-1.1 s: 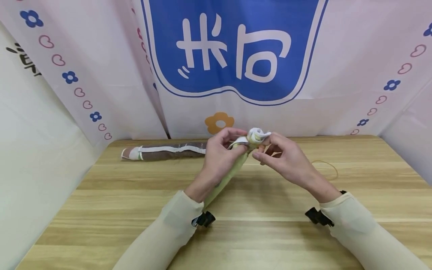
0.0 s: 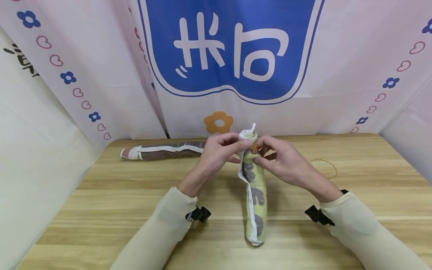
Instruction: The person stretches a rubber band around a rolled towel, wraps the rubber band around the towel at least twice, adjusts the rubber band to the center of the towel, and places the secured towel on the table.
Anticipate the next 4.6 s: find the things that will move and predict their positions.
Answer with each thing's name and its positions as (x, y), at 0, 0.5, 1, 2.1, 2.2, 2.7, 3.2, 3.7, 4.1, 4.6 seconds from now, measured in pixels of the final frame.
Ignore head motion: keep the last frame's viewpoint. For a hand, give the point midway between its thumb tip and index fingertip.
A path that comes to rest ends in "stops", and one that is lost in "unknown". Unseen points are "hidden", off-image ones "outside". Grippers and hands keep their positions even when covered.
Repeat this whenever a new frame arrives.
yellow and gray rolled towel: (254, 184) (254, 182) (256, 185) (258, 184) (257, 185) (259, 181) (259, 175) (261, 169) (255, 172) (255, 168)
yellow rubber band: (251, 148) (247, 149) (248, 148) (246, 149) (245, 150) (244, 151) (243, 151) (250, 148) (246, 148) (245, 153)
left hand: (243, 141) (236, 138) (237, 142) (235, 137) (236, 139) (233, 143) (233, 140) (235, 136) (237, 138) (233, 138)
right hand: (248, 156) (245, 156) (240, 160) (243, 157) (243, 159) (239, 161) (240, 160) (244, 156) (241, 156) (241, 159)

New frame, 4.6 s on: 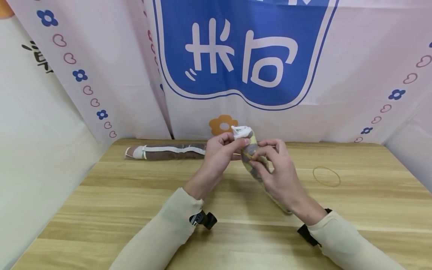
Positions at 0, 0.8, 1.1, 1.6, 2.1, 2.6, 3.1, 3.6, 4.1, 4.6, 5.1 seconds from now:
yellow and gray rolled towel: (261, 172) (262, 171) (250, 181) (252, 183) (256, 183) (249, 175) (250, 177) (250, 181) (252, 177) (256, 178) (259, 175)
yellow rubber band: (250, 157) (259, 150) (252, 153) (249, 156) (255, 156) (255, 146) (254, 149) (252, 156) (250, 155) (256, 154) (258, 151)

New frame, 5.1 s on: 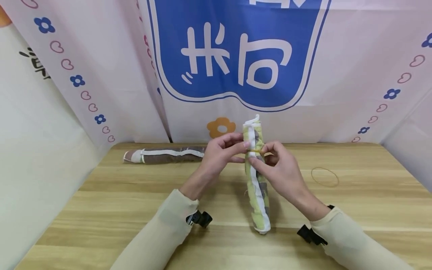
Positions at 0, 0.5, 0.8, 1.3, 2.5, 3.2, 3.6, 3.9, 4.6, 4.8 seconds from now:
yellow and gray rolled towel: (257, 176) (254, 181) (256, 182) (257, 180) (254, 175) (257, 171) (253, 170) stops
yellow rubber band: (255, 152) (249, 155) (248, 161) (251, 159) (247, 162) (253, 157) (251, 154) (249, 156) (247, 157) (250, 158)
right hand: (250, 159) (244, 163) (244, 165) (245, 164) (246, 165) (247, 161) (246, 160) (244, 161) (242, 162) (243, 165)

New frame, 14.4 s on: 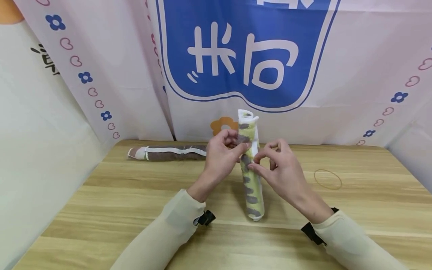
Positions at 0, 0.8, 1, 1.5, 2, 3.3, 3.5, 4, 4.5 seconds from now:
yellow and gray rolled towel: (250, 167) (250, 167) (246, 167) (250, 164) (252, 164) (254, 158) (253, 161) (251, 158) (254, 156)
yellow rubber band: (251, 160) (252, 156) (251, 157) (253, 156) (253, 158) (254, 157) (253, 151) (250, 161) (255, 158)

